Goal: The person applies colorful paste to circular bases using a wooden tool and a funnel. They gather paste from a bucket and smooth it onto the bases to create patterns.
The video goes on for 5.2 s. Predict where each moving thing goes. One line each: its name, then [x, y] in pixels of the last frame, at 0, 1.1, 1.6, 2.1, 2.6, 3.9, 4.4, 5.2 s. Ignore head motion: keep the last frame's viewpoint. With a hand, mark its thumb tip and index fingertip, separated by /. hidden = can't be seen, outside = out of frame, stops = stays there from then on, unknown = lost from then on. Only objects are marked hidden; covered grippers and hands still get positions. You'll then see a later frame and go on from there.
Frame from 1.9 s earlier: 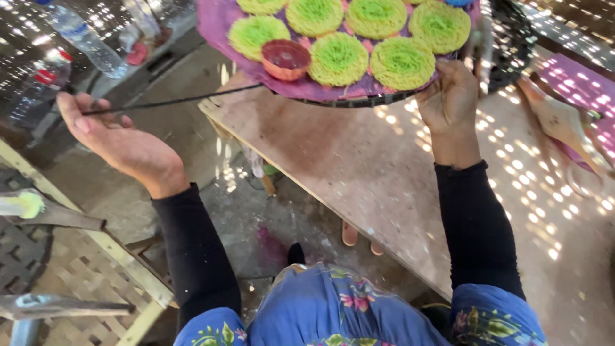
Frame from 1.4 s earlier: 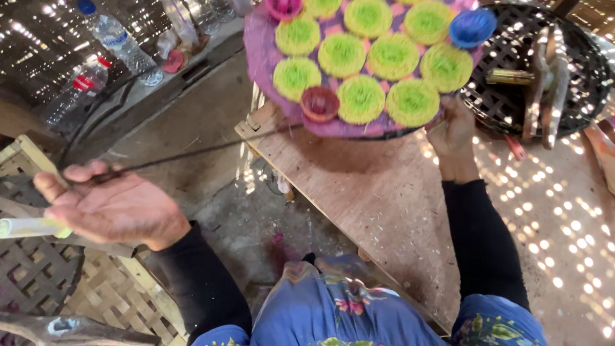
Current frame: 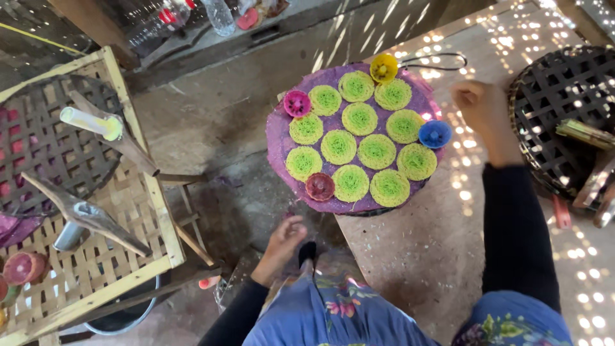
wooden press handle with white plunger: [603, 197] [603, 197] outside outside outside [568, 300] [540, 253] [457, 242]
wooden press handle with brass barrel: [598, 168] [598, 168] outside outside outside [539, 287] [517, 250] [443, 248]
dark round woven bamboo tray: [572, 120] [572, 120] [572, 120] [572, 120] [580, 135] [487, 301] stops
left hand: [304, 231]/[302, 218] [290, 204]/[295, 204] [378, 255]/[383, 238] [562, 144]/[561, 126] [584, 148]/[571, 124] [517, 311]/[515, 287] [506, 271]/[510, 250] [454, 267]/[453, 245]
right hand: [454, 93]/[454, 87] [454, 63]/[455, 60] [581, 164]/outside outside outside outside outside outside

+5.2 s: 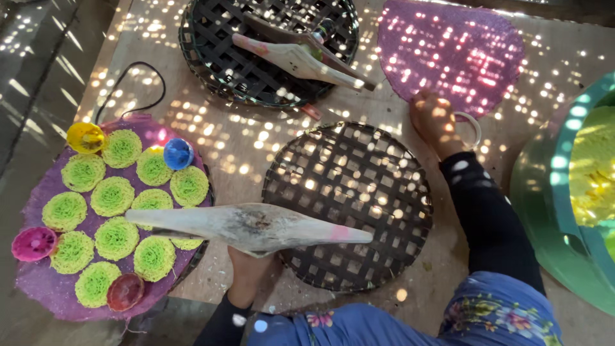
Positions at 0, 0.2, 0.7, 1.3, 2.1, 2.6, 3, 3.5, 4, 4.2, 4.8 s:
wooden press handle with white plunger: [252, 227] [262, 234] [230, 256] [234, 274] [203, 270] [267, 251] [301, 237] [308, 237] [307, 262] stops
wooden press handle with brass barrel: [245, 246] [255, 254] [223, 279] [227, 296] [208, 297] [255, 274] [289, 262] [300, 261] [297, 283] [302, 277] [300, 279]
round purple mesh cloth: [450, 56] [449, 58] [410, 84] [374, 201] [345, 212] stops
left hand: [277, 238]/[263, 222] [288, 248]/[276, 231] [244, 266]/[236, 244] [265, 290]/[248, 268] [252, 265]/[223, 255] [293, 278]/[277, 256] [306, 279]/[295, 257] [307, 284]/[305, 248] [176, 219]/[213, 243] [191, 217]/[221, 243] [203, 219]/[226, 243]
right hand: [424, 104]/[431, 94] [436, 88]/[441, 79] [419, 152]/[412, 146] [371, 276]/[366, 266] [437, 182]/[435, 177] [354, 270]/[332, 246] [348, 301]/[348, 291] [351, 303]/[353, 294] [365, 266]/[377, 288] [362, 263]/[371, 282] [357, 272]/[382, 292]

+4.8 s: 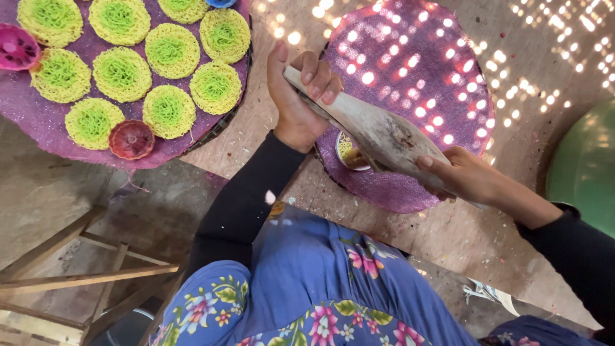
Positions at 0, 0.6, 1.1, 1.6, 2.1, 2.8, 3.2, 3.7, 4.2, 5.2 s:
wooden press handle with white plunger: [382, 133] [383, 126] [370, 136] [389, 132] [422, 112] [329, 87] [275, 94] [267, 99] [354, 180] outside
wooden press handle with brass barrel: [365, 150] [363, 139] [355, 151] [364, 142] [393, 118] [306, 117] [254, 123] [250, 130] [364, 149] [386, 209]
white ring mold: [357, 149] [357, 149] [357, 149] [357, 149] [357, 149] [357, 149] [360, 154] [405, 170] [452, 176] [452, 176]
left hand: [276, 40]/[298, 82] [277, 33]/[298, 77] [270, 48]/[283, 82] [359, 124]/[362, 116] [340, 143]/[352, 137] [364, 128]/[355, 91] [316, 124]/[303, 96] [311, 122]/[297, 97] [394, 154]/[393, 136] [399, 225]/[429, 188]
right hand: [423, 160]/[431, 188] [413, 158]/[430, 168] [400, 167]/[413, 181] [417, 173]/[414, 173] [446, 162]/[437, 177] [417, 158]/[396, 152] [356, 177]/[370, 117] [386, 191]/[421, 137] [493, 176]/[483, 157] [567, 179]/[586, 170]

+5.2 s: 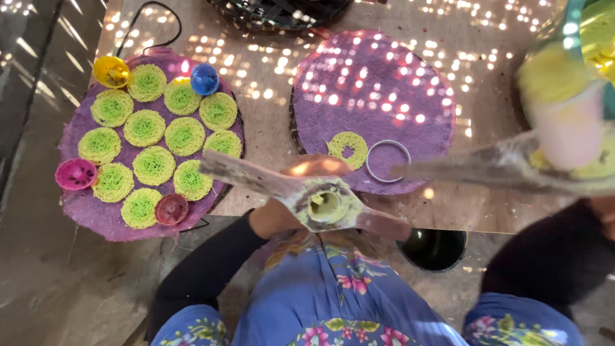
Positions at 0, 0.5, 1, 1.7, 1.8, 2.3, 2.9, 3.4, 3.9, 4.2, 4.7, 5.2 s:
wooden press handle with white plunger: [567, 161] [379, 133] [420, 41] [361, 58] [362, 55] [407, 36] [452, 19] [368, 23] [374, 11] [440, 111] [525, 133] [506, 148]
wooden press handle with brass barrel: [322, 204] [324, 212] [395, 161] [354, 159] [356, 154] [401, 125] [501, 91] [410, 53] [395, 53] [320, 60] [335, 81] [388, 158]
flat wooden spatula stick: hidden hidden outside outside outside outside outside [580, 161] [600, 144] outside stops
left hand: [343, 214]/[345, 173] [369, 201]/[360, 178] [401, 136]/[408, 93] [352, 136]/[349, 108] [351, 124]/[340, 101] [389, 99]/[376, 66] [517, 64]/[490, 40] [425, 50]/[414, 29] [417, 38]/[392, 12] [393, 53]/[381, 15] [373, 91]/[351, 64] [412, 167]/[401, 137]
right hand: [444, 119]/[458, 105] [408, 117]/[412, 104] outside [608, 55]/[609, 58] [593, 62]/[592, 61] [611, 123]/[582, 115] outside [594, 186]/[594, 170] [594, 164]/[607, 159] [601, 101]/[603, 89] [557, 130]/[486, 126] [473, 185]/[521, 104]

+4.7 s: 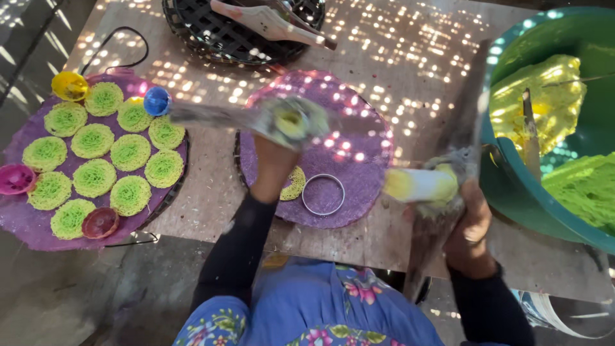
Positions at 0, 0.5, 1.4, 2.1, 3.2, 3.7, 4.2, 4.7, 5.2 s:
wooden press handle with white plunger: [450, 183] [426, 194] [331, 173] [324, 189] [320, 192] [330, 170] [289, 163] [281, 163] [282, 163]
wooden press handle with brass barrel: [290, 120] [333, 195] [321, 199] [314, 211] [312, 214] [314, 197] [281, 191] [274, 192] [275, 192]
left hand: [323, 133]/[306, 107] [353, 205]/[346, 176] [209, 128]/[259, 121] [220, 144]/[243, 166] [229, 149]/[240, 169] [340, 200]/[334, 173] [319, 188]/[301, 165] [310, 187]/[295, 168] [311, 186]/[295, 168]
right hand: [472, 183]/[421, 174] [400, 226]/[436, 157] [390, 195]/[379, 225] [367, 202]/[379, 229] [356, 209]/[385, 226] [394, 188]/[383, 208] [344, 231]/[342, 223] [341, 234]/[337, 224] [340, 232]/[331, 223]

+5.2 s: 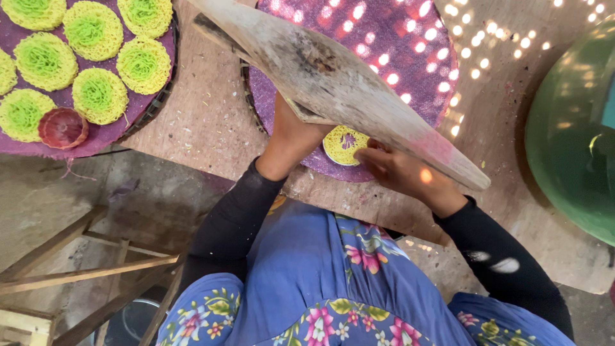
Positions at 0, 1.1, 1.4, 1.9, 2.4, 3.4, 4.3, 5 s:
wooden press handle with white plunger: [317, 69] [313, 68] [303, 70] [224, 65] [204, 55] [507, 168] [563, 99] outside
wooden press handle with brass barrel: [302, 111] [297, 106] [289, 107] [223, 108] [212, 99] [443, 155] [394, 182] [371, 122]
dark round woven bamboo tray: [348, 71] [348, 71] [348, 71] [341, 59] [401, 85] [419, 92] stops
round purple mesh cloth: [353, 71] [353, 71] [353, 71] [343, 59] [401, 85] [420, 95] stops
white ring mold: [347, 143] [350, 137] [406, 99] [389, 101] [397, 149] [392, 146] stops
left hand: [352, 112]/[334, 80] [343, 113]/[325, 78] [338, 111]/[318, 75] [268, 80]/[243, 56] [254, 76]/[217, 45] [475, 165]/[496, 130] [459, 188]/[486, 150] [362, 65]/[391, 26]
right hand: [365, 166]/[358, 155] [353, 166]/[356, 118] [388, 136]/[436, 72] [438, 38]/[460, 25] [488, 123]/[477, 112] outside outside outside

